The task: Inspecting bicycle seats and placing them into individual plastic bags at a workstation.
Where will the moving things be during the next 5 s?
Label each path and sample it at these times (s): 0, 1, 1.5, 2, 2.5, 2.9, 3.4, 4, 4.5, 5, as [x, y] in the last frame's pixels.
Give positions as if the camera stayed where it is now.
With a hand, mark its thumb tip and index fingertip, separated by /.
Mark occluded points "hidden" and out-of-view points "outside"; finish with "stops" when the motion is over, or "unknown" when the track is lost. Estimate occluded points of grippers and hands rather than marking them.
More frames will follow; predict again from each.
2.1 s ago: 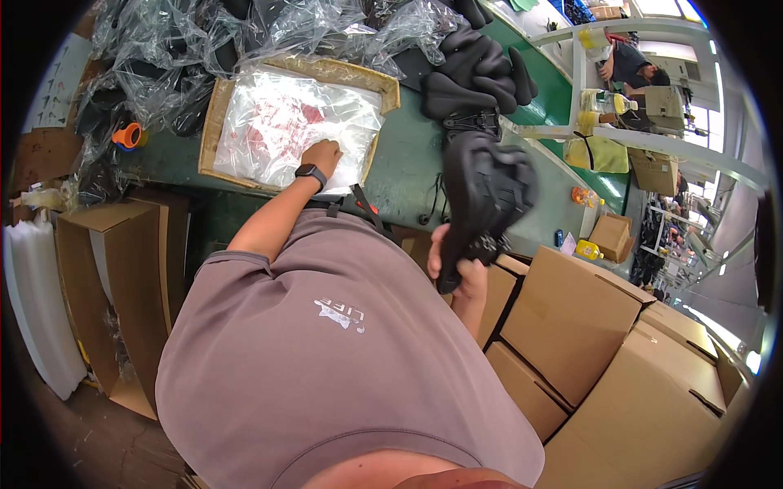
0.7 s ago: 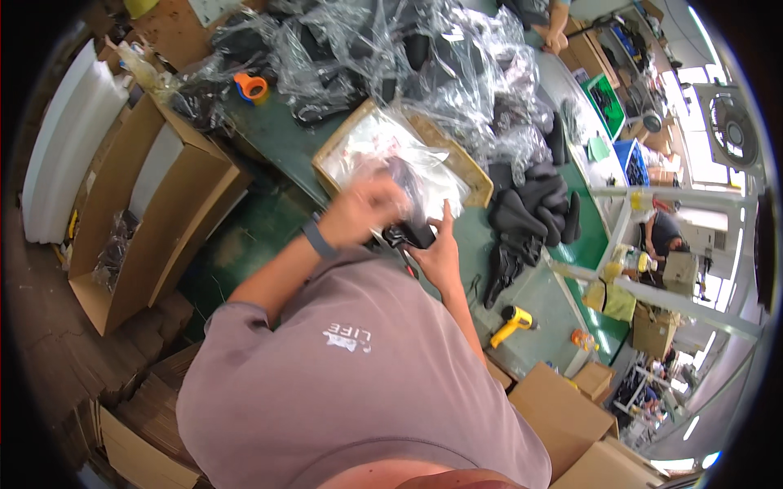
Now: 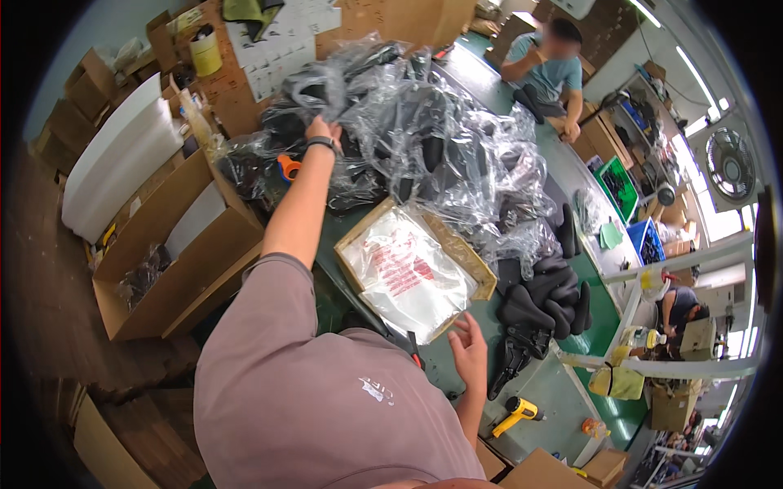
black bicycle seat: [508, 363] [512, 371] [507, 341] [495, 347] [461, 353] [434, 310] [437, 297] [384, 165] hidden hidden
clear plastic bag with red print: [406, 271] [406, 271] [406, 271] [406, 271] [416, 278] [417, 265] [429, 274] [386, 169] hidden hidden
clear plastic bag with red print: hidden hidden hidden hidden hidden hidden hidden [433, 278] [443, 294] [427, 285]
left hand: [332, 115]/[338, 115] [467, 328]/[479, 321] [523, 366]/[535, 358] [447, 318]/[442, 310] [435, 306]/[432, 308] [423, 268]/[421, 272] [427, 315]/[427, 315] [377, 194]/[385, 196] [453, 276]/[461, 261] [425, 296]/[428, 281]
right hand: [453, 338]/[468, 317] [499, 378]/[501, 386] [518, 369]/[489, 357] [483, 373]/[464, 362] [438, 370]/[447, 367] [427, 335]/[451, 319] [442, 320]/[467, 310] [446, 312]/[444, 311] [444, 343]/[447, 328] [514, 348]/[510, 351]

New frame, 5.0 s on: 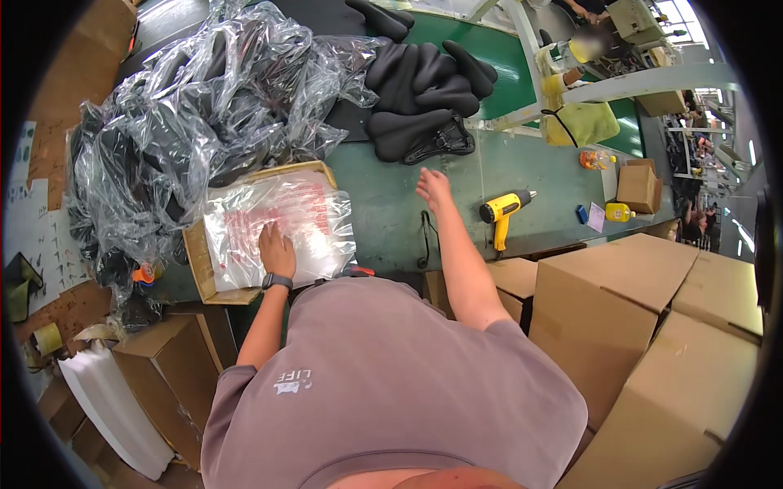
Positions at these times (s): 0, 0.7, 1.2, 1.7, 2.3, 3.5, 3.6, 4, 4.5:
black bicycle seat: [440, 141] [444, 182] [352, 256] [325, 287] [325, 300] [405, 275] [400, 273] [315, 255] [260, 277]
clear plastic bag with red print: [284, 226] [267, 233] [267, 233] [267, 233] [267, 233] [273, 231] [276, 228] [286, 280] [252, 307]
left hand: [291, 238]/[279, 223] [380, 241]/[387, 215] [330, 181]/[333, 163] [296, 293]/[258, 242] [289, 292]/[256, 246] [304, 226]/[293, 218] [294, 224]/[293, 223] [300, 270]/[309, 265] [223, 277]/[233, 271]
right hand: [419, 167]/[422, 169] [455, 194]/[430, 203] [406, 273]/[354, 298] [390, 294]/[331, 324] [388, 312]/[326, 333] [399, 293]/[404, 294] [394, 292]/[399, 291] [339, 282]/[330, 269] [300, 310]/[288, 289]

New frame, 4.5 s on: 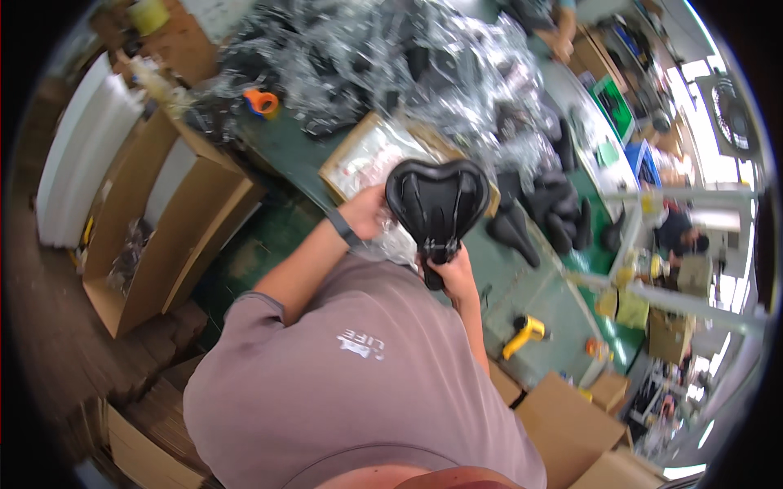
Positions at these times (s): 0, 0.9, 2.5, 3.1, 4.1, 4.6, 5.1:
black bicycle seat: [437, 210] outside hidden hidden hidden hidden hidden
black bicycle seat: [511, 230] [511, 230] [499, 266] [472, 271] [462, 276] [462, 276] [469, 265]
clear plastic bag with red print: [394, 220] outside hidden hidden hidden hidden hidden
black metal seat rail with springs: [485, 300] [485, 300] [485, 300] [485, 300] [479, 277] [480, 279] [511, 266]
left hand: [394, 177]/[405, 183] outside [525, 246]/[521, 241] [481, 275]/[473, 286] [467, 285]/[463, 301] [466, 289]/[461, 304] [467, 264]/[468, 283]
right hand: [430, 260]/[435, 238] [461, 256]/[480, 220] [493, 311]/[525, 302] [479, 313]/[496, 319] [487, 265]/[491, 276] [485, 269]/[489, 282] [507, 266]/[515, 267]

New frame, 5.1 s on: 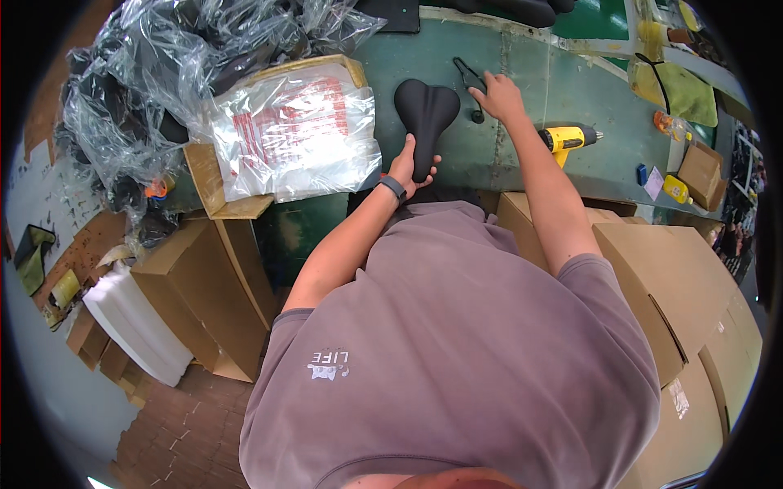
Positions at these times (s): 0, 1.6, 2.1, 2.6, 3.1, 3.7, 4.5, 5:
black bicycle seat: [426, 119] [463, 151] [389, 166] [252, 181] [265, 142] [37, 200] hidden hidden
clear plastic bag with red print: [294, 132] [291, 131] [279, 136] [261, 205] [197, 229] [47, 170] hidden hidden
clear plastic bag with red print: hidden hidden hidden hidden hidden [234, 185] [281, 135] [294, 134]
black metal seat rail with springs: [472, 88] [490, 85] stops
left hand: [410, 133]/[431, 148] [336, 172]/[327, 164] [299, 133]/[310, 137] [202, 176]/[212, 182] [221, 258]/[231, 242] [60, 191]/[60, 186] [315, 160]/[291, 145] [350, 158]/[335, 143]
right hand: [465, 92]/[483, 81] [471, 161]/[452, 155] [391, 220]/[391, 178] [290, 236]/[278, 204] [274, 180]/[278, 144] [280, 170]/[284, 139] [450, 63]/[468, 54] [484, 3]/[513, 26]

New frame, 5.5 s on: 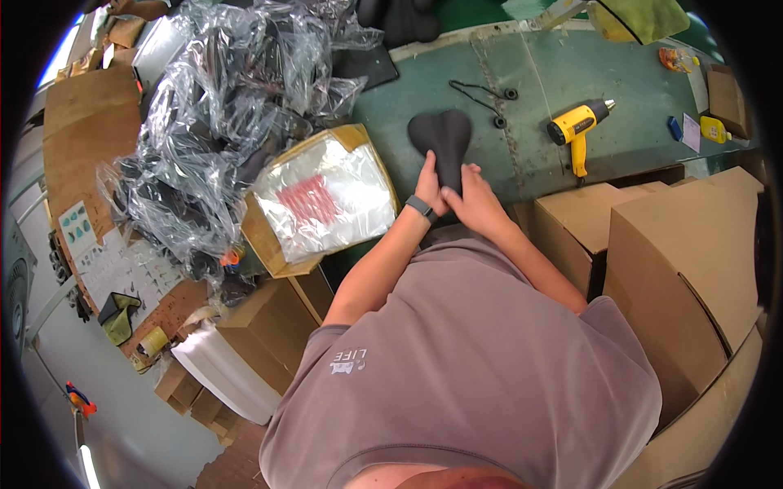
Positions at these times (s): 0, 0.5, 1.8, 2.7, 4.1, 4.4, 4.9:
black bicycle seat: [443, 142] [436, 169] [432, 167] [477, 166] [272, 282] [273, 254] [133, 286]
clear plastic bag with red print: [324, 198] [324, 198] [324, 198] [315, 205] [265, 288] [228, 342] [140, 278]
left hand: [427, 152]/[462, 156] [428, 189]/[448, 188] [427, 192]/[452, 195] [371, 178]/[365, 182] [265, 263]/[268, 257] [295, 324]/[294, 319] [149, 274]/[151, 256]
right hand: [446, 194]/[463, 165] [403, 199]/[404, 164] [425, 138]/[434, 133] [477, 174]/[485, 168] [320, 280]/[304, 254] [311, 256]/[311, 215] [283, 274]/[272, 249]

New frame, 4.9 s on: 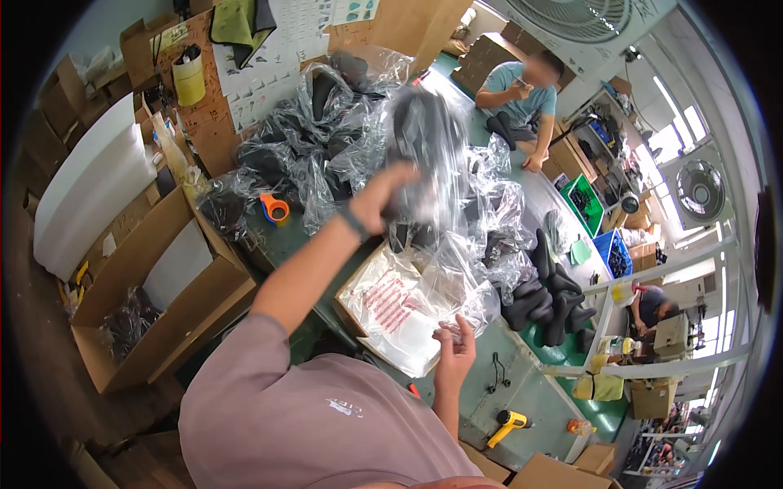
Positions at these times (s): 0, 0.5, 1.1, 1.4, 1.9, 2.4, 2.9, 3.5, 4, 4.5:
black bicycle seat: hidden hidden [526, 310] [520, 303] [532, 352] [474, 396] [475, 378] stops
clear plastic bag with red print: [422, 300] [427, 318] [437, 316] [423, 314] stops
black metal seat rail with springs: [498, 373] [498, 373] [498, 373] [498, 373] [498, 373] [504, 368] [485, 389] [475, 382] [470, 399] [476, 379]
left hand: [416, 167]/[428, 172] [460, 338]/[460, 324] [445, 300]/[445, 296] [433, 360]/[446, 341] [505, 355]/[519, 339] [453, 390]/[443, 384] [445, 380]/[455, 400] [449, 384]/[456, 402] stops
right hand: [444, 333]/[457, 315] [459, 368]/[476, 368] [483, 355]/[488, 353] [513, 309]/[521, 317] [518, 361]/[517, 352] [504, 366]/[514, 362] [497, 385]/[498, 390] [482, 373]/[486, 383] [480, 387]/[483, 398] [487, 370]/[488, 382]

